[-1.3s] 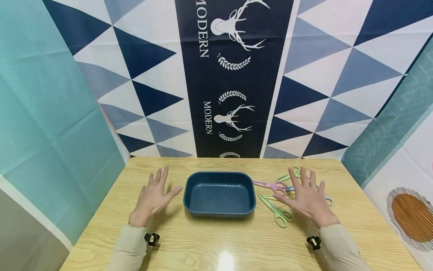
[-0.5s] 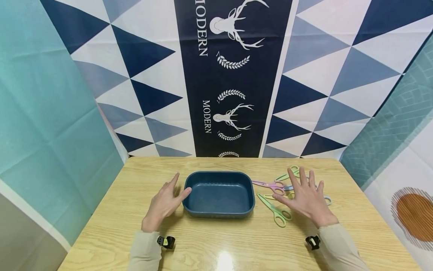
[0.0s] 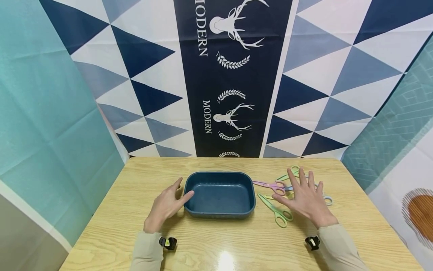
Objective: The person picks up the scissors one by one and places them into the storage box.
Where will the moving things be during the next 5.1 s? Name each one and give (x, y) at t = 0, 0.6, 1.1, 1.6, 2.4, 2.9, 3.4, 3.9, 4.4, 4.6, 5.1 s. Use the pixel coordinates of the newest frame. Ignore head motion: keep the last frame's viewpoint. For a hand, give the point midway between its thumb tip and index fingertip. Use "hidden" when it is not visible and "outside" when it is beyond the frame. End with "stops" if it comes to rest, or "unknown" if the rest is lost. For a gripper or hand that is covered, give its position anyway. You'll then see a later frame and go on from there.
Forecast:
right hand: (289, 181) (289, 181) (288, 180) (289, 180) (283, 180) (283, 180) (283, 181) (283, 186) stops

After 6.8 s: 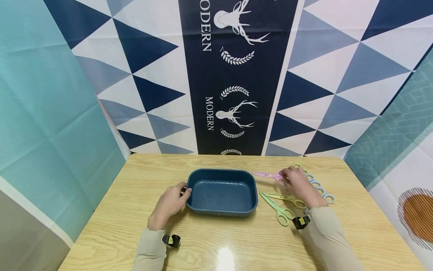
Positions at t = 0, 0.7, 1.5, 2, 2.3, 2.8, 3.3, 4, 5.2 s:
pink scissors: (273, 175) (269, 173) (265, 170) (262, 169) (260, 169) (253, 169) (246, 171) (236, 172) (226, 176)
right hand: (288, 177) (284, 174) (281, 171) (278, 171) (275, 170) (269, 170) (262, 171) (253, 172) (242, 174)

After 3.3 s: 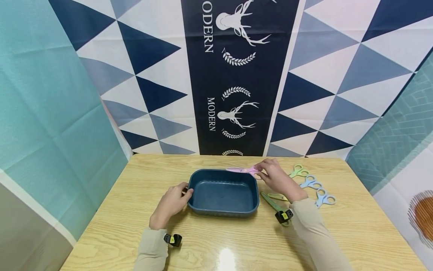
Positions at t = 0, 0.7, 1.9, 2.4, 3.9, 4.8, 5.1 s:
pink scissors: (248, 171) (237, 172) (227, 176) (226, 176) (223, 176) (214, 178) (214, 180)
right hand: (263, 171) (254, 172) (243, 174) (241, 174) (238, 175) (230, 175) (229, 176)

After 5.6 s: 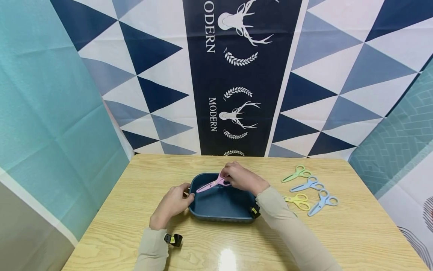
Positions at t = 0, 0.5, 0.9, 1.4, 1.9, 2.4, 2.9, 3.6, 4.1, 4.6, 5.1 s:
pink scissors: (215, 183) (215, 183) (215, 182) (214, 185) (212, 188) (212, 191) (212, 194) (212, 196) (212, 198) (212, 201) (212, 202)
right hand: (230, 178) (230, 179) (229, 177) (228, 180) (226, 182) (226, 185) (224, 187) (224, 190) (224, 192) (224, 195) (225, 196)

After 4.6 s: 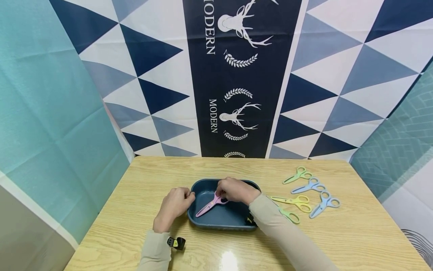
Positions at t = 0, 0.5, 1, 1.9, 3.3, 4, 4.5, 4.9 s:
right hand: (225, 196) (225, 198) (225, 198) (224, 197) (231, 186) (236, 183) (242, 181) (246, 179)

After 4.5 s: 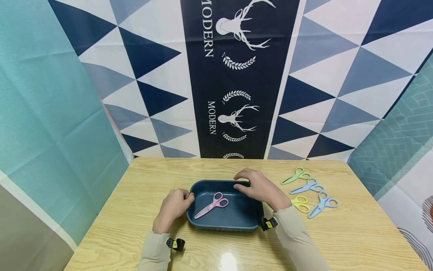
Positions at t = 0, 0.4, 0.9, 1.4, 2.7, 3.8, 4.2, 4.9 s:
right hand: (241, 183) (245, 181) (256, 181) (269, 186) (296, 188) (305, 196) (307, 198) (307, 201)

